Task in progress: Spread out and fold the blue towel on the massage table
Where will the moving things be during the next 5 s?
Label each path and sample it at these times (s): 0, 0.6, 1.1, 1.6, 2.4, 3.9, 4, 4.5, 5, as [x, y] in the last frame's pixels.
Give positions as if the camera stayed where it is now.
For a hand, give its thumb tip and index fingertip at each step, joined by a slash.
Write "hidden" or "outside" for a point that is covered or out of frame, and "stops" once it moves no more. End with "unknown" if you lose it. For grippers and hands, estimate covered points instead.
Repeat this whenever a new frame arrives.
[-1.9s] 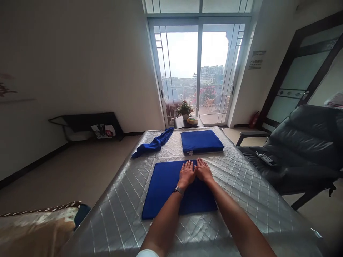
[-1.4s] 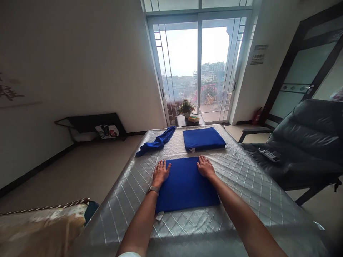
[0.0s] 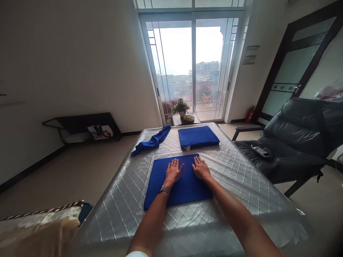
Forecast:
left hand: [182, 165]/[178, 160] [165, 170]/[159, 165] [178, 169]/[174, 162] [184, 174]/[179, 167] [166, 179]/[159, 171] [187, 197]/[183, 183] [198, 200]/[196, 185] [170, 199]/[164, 187] [163, 200]/[153, 189]
right hand: [192, 164]/[194, 158] [194, 168]/[195, 160] [193, 172]/[195, 164] [194, 172]/[196, 164] [195, 184]/[197, 174] [199, 192]/[200, 181] stops

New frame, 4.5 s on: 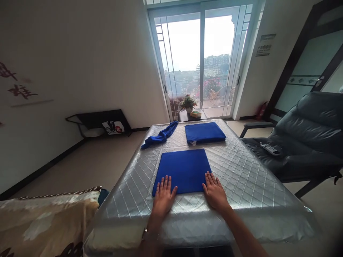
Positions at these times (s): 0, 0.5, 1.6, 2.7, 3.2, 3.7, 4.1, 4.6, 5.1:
left hand: [177, 188]/[171, 178] [170, 189]/[161, 179] [206, 175]/[201, 167] [170, 176]/[164, 168] [179, 170]/[172, 164] [195, 168]/[191, 161] [171, 167]/[166, 162] [171, 167]/[165, 162] [166, 166]/[160, 163]
right hand: [204, 185]/[205, 174] [204, 183]/[205, 173] [202, 174]/[202, 166] [199, 166]/[201, 158] [198, 166]/[201, 159] [199, 167]/[201, 159] [199, 166]/[201, 159] [197, 159]/[199, 154] [198, 159]/[200, 153]

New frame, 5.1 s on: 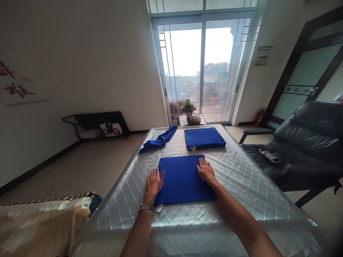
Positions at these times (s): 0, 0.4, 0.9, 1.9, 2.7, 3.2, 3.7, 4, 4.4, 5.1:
left hand: [164, 172]/[158, 168] [198, 170]/[194, 164] [175, 166]/[170, 162] [163, 166]/[157, 162] [191, 162]/[187, 157] [171, 161]/[165, 157] [177, 158]/[170, 155] [202, 162]/[199, 157] [182, 161]/[178, 157] [171, 161]/[165, 157]

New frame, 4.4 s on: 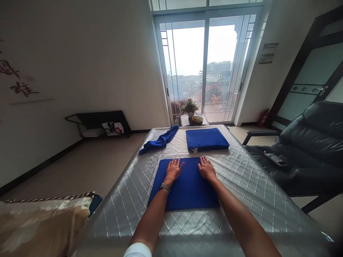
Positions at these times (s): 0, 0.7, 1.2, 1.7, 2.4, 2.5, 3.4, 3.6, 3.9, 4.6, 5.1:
left hand: [183, 163]/[179, 159] [171, 163]/[166, 158] [171, 162]/[166, 158] [179, 161]/[174, 156] [181, 166]/[177, 159] [175, 166]/[171, 160] [170, 167]/[165, 162] [170, 167]/[164, 162] [192, 163]/[186, 158] [172, 164]/[166, 159] [171, 164]/[166, 159]

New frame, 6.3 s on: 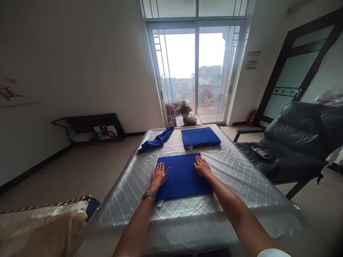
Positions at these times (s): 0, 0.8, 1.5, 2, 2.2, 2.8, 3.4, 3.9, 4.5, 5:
left hand: [168, 168]/[163, 163] [197, 169]/[193, 162] [166, 181]/[160, 173] [167, 180]/[160, 173] [190, 182]/[185, 172] [177, 189]/[171, 179] [168, 191]/[161, 181] [169, 191]/[161, 181] [196, 181]/[193, 172] [183, 178]/[180, 170]
right hand: [194, 164]/[196, 157] [197, 171]/[198, 163] [196, 170]/[198, 163] [198, 183]/[200, 174] [198, 184]/[200, 174] [198, 184]/[200, 175] [198, 184]/[200, 174] [196, 175]/[198, 167] stops

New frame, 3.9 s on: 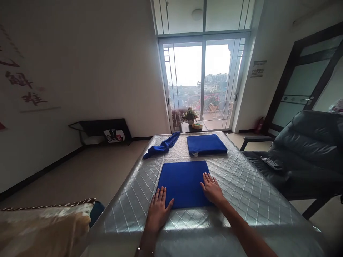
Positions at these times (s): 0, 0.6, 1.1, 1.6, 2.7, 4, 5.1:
left hand: [173, 200]/[165, 188] [202, 190]/[198, 180] [188, 186]/[185, 177] [171, 185]/[165, 178] [199, 180]/[195, 172] [174, 174]/[167, 169] [194, 172]/[191, 165]
right hand: [201, 184]/[203, 175] [203, 185]/[204, 176] [203, 185]/[204, 176] [203, 184]/[204, 176] [201, 176]/[202, 169] [200, 176]/[202, 169] [199, 168]/[201, 162]

